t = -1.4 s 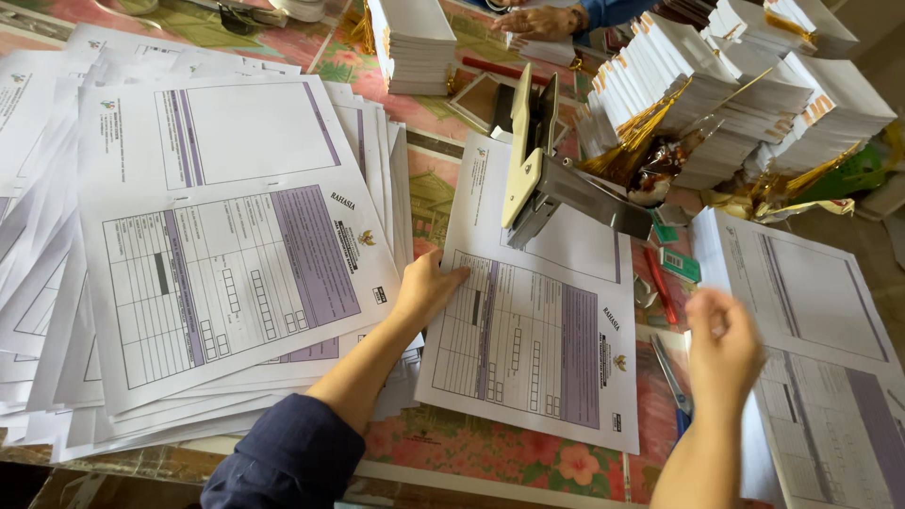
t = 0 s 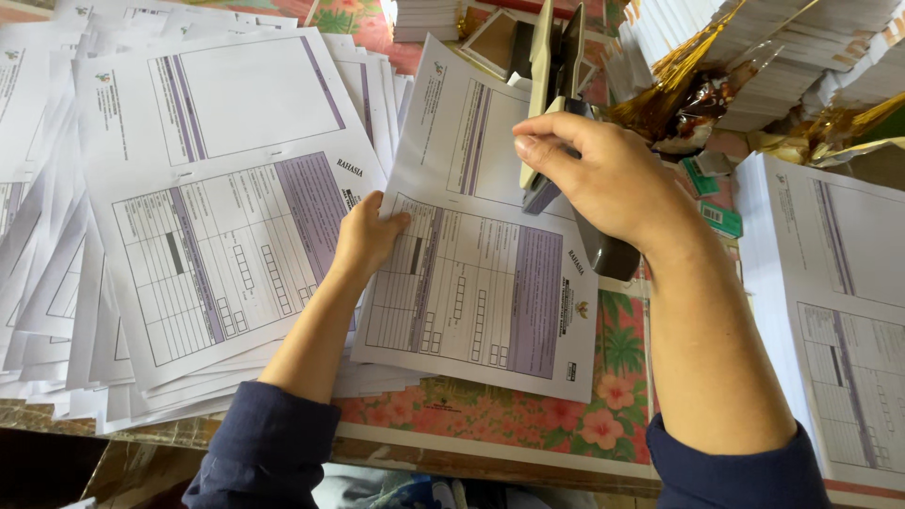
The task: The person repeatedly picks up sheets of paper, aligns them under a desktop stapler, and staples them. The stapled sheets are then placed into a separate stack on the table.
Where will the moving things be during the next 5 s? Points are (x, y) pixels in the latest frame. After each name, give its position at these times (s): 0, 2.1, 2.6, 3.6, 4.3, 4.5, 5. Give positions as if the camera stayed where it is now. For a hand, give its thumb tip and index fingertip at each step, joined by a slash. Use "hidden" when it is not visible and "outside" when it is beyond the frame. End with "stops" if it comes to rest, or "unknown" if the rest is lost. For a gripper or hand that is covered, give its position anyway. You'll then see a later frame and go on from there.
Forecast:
white and purple form sheets: (484, 226) (266, 212) stops
white and purple form sheets: (846, 311) (892, 314) (687, 386) (687, 263) (355, 306) (404, 316) (564, 254)
black and cream heavy-duty stapler: (554, 127) (580, 161) stops
left hand: (411, 226)/(393, 213) (222, 266)/(195, 267) (614, 325)/(596, 319) (495, 269)/(483, 250) (221, 375)/(240, 380) (292, 338)/(301, 348) (487, 242)/(472, 242)
right hand: (522, 154)/(516, 142) (826, 384)/(824, 358) (560, 449)/(553, 434) (858, 392)/(902, 346) (481, 335)/(479, 351) (520, 337)/(507, 336) (652, 289)/(653, 283)

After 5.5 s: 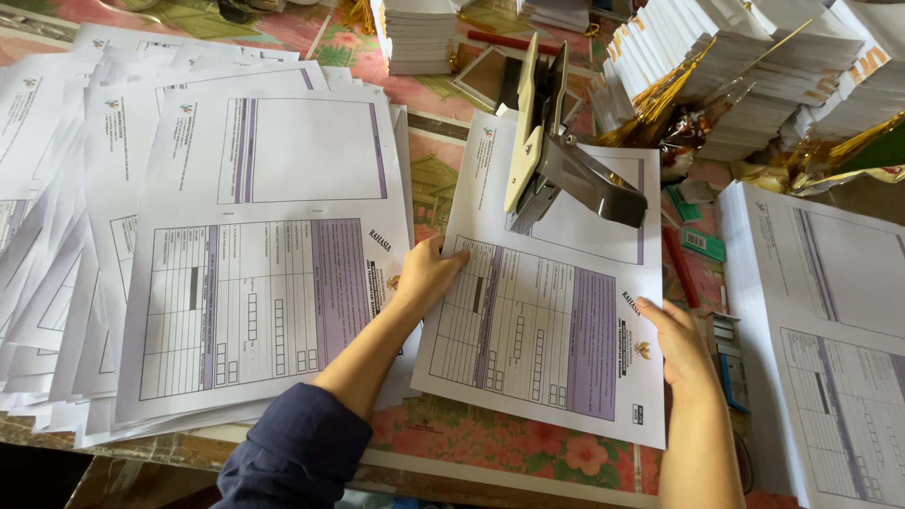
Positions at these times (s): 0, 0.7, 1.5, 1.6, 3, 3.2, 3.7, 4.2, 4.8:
white and purple form sheets: (544, 269) (564, 272) (475, 251) (476, 251) (297, 230) stops
white and purple form sheets: (837, 332) (837, 332) (837, 332) (837, 332) (860, 340) (857, 338) (864, 337) (654, 400) (604, 334)
black and cream heavy-duty stapler: (544, 156) (539, 148) (530, 143) (530, 143) (557, 183) stops
left hand: (471, 262)/(460, 261) (473, 260)/(455, 253) (395, 245)/(384, 229) (396, 244)/(384, 229) (240, 258)/(235, 242) (241, 268)/(238, 249) (289, 288)/(291, 270) (590, 347)/(574, 325) (481, 310)/(489, 289)
right hand: (641, 309)/(642, 303) (474, 233)/(496, 179) (495, 175)/(512, 154) (497, 190)/(512, 159) (787, 381)/(798, 389) (783, 379)/(798, 388) (815, 417)/(815, 409) (536, 458)/(535, 432) (762, 406)/(771, 353)

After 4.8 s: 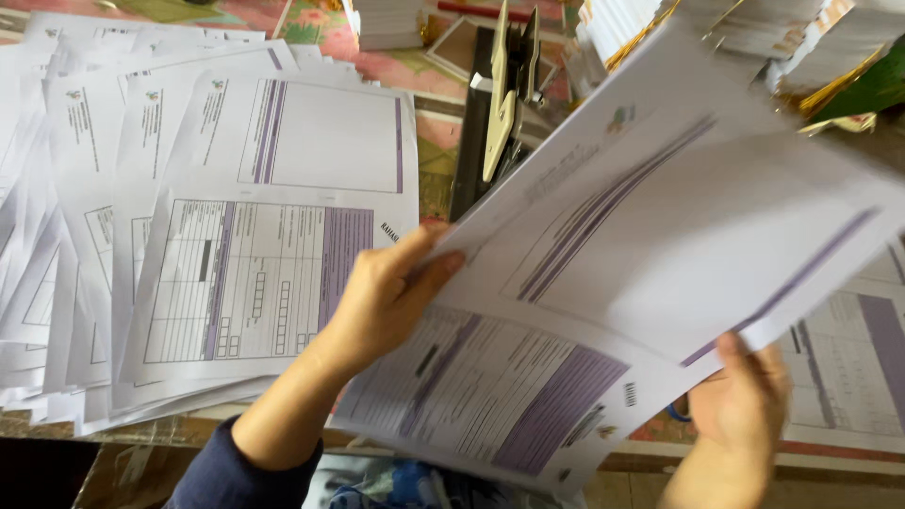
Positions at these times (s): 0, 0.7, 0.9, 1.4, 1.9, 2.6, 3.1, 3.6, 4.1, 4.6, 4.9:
white and purple form sheets: (580, 290) (593, 221) (588, 219) (347, 280) (499, 266) (532, 241) (516, 240) (540, 241) (467, 233) (445, 230) (438, 213)
left hand: (458, 272)/(464, 251) (425, 260)/(411, 235) (427, 289)/(412, 269) (239, 359)/(243, 345) (401, 273)/(404, 259) (447, 243)/(434, 230) (446, 242)/(435, 229) (453, 244)/(435, 224) (401, 235)/(388, 219) (379, 236)/(367, 222) (378, 234)/(367, 223)
right hand: (729, 345)/(738, 296) (788, 328)/(835, 286) (679, 355)/(690, 335) (486, 348)/(482, 340) (598, 309)/(591, 293) (621, 294)/(617, 279) (696, 181)/(699, 167) (446, 206)/(467, 151) (461, 142)/(498, 131) (463, 151)/(495, 136) (457, 216)/(472, 178)

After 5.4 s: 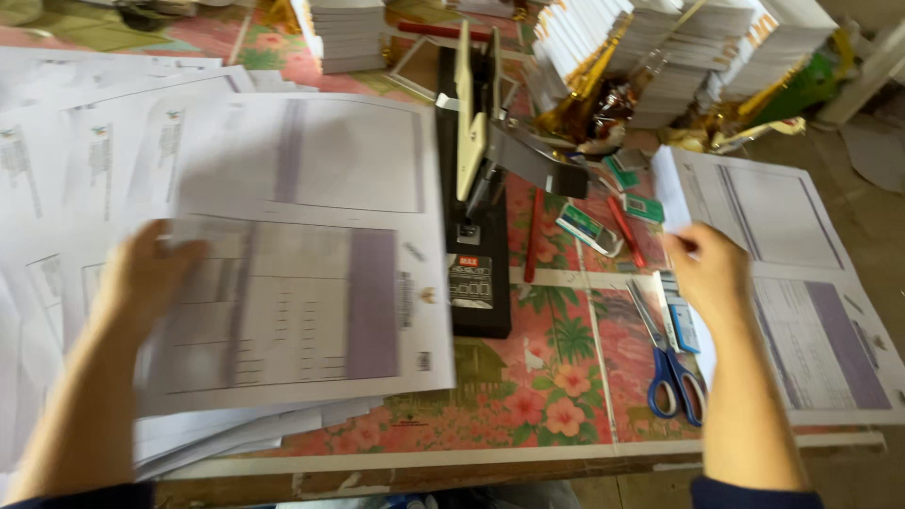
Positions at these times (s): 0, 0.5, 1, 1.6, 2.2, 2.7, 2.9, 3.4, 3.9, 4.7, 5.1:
white and purple form sheets: (304, 240) (213, 243) stops
white and purple form sheets: (785, 276) (784, 276) (793, 288) (582, 362) (605, 269) (608, 254) (555, 239) (321, 352) (498, 250) stops
left hand: (204, 257)/(185, 242) (287, 320)/(277, 292) (345, 318)/(340, 289) (519, 335)/(527, 327) (446, 285)/(427, 260) (434, 328)/(421, 319) (370, 333)/(358, 325) (205, 435)/(220, 411) (419, 270)/(389, 238) (424, 268)/(424, 257) (423, 268)/(425, 254)
right hand: (670, 247)/(676, 250) (717, 319)/(728, 324) (731, 335)/(727, 333) (643, 388)/(682, 359) (740, 351)/(754, 332) (676, 376)/(682, 357) (655, 374)/(663, 346) (458, 365)/(445, 345) (593, 295)/(590, 277) (598, 292)/(607, 276) (615, 52)/(591, 43)

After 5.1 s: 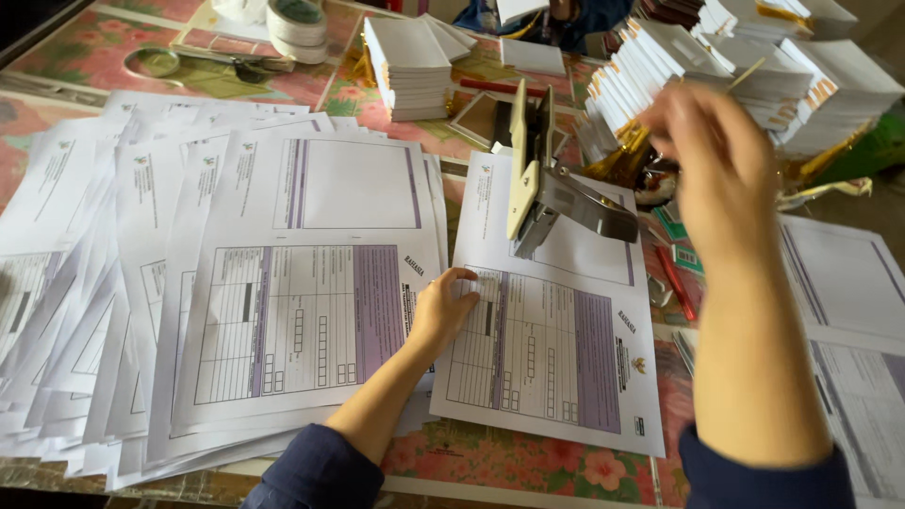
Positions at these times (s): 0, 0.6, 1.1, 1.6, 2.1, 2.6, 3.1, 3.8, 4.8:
white and purple form sheets: (549, 297) (530, 298) (537, 296) (476, 280) (474, 280) (475, 282) (295, 254) stops
white and purple form sheets: (855, 339) (855, 339) (855, 339) (855, 339) (855, 339) (855, 339) (854, 347) (862, 365) (624, 414)
black and cream heavy-duty stapler: (537, 191) (533, 197) (508, 187) (514, 183) (524, 186) (532, 203) stops
left hand: (473, 302)/(477, 289) (473, 306)/(452, 254) (475, 308)/(480, 280) (400, 287)/(412, 269) (392, 287)/(401, 265) (384, 291)/(394, 270) (282, 288)/(271, 249) (372, 329)/(369, 298) (546, 474)/(554, 466)
right hand: (677, 121)/(653, 112) (504, 252)/(501, 213) (520, 216)/(492, 207) (541, 102)/(512, 131) (470, 270)/(472, 240) (601, 146)/(580, 141) (777, 404)/(797, 405) (803, 415)/(797, 409) unknown

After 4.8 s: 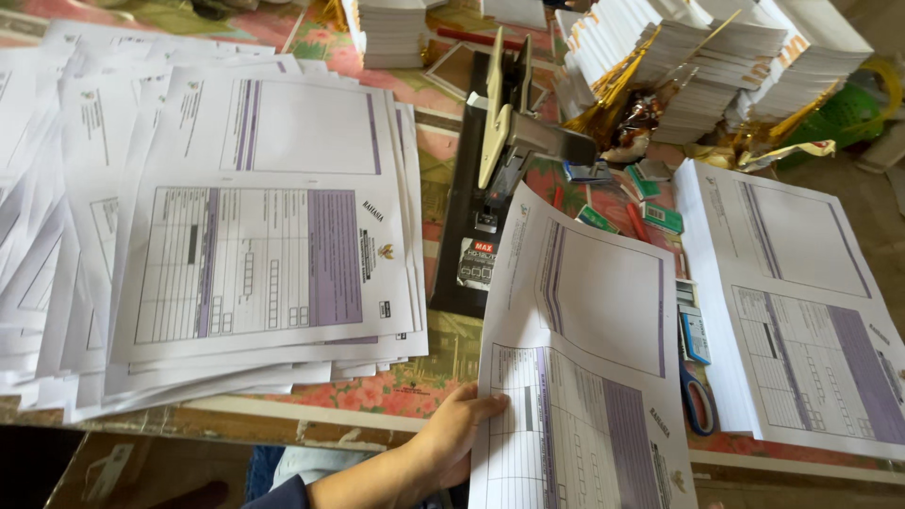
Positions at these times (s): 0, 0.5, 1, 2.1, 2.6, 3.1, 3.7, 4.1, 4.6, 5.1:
white and purple form sheets: (583, 353) (566, 354) (520, 246) (505, 241) (502, 240) (501, 233) (440, 225) (441, 228) (447, 232) (281, 205)
black and cream heavy-duty stapler: (498, 156) (498, 156) (498, 156) (498, 156) (498, 156) (488, 121) (478, 116) (485, 116) (506, 145) (506, 145)
left hand: (508, 411)/(515, 404) (456, 401)/(458, 399) (437, 264)/(424, 223) (428, 263)/(435, 242) (426, 260)/(432, 239) (434, 263)/(439, 239) (365, 251)/(369, 221) (361, 250)/(364, 221) (358, 248)/(360, 222) (183, 219)/(165, 185)

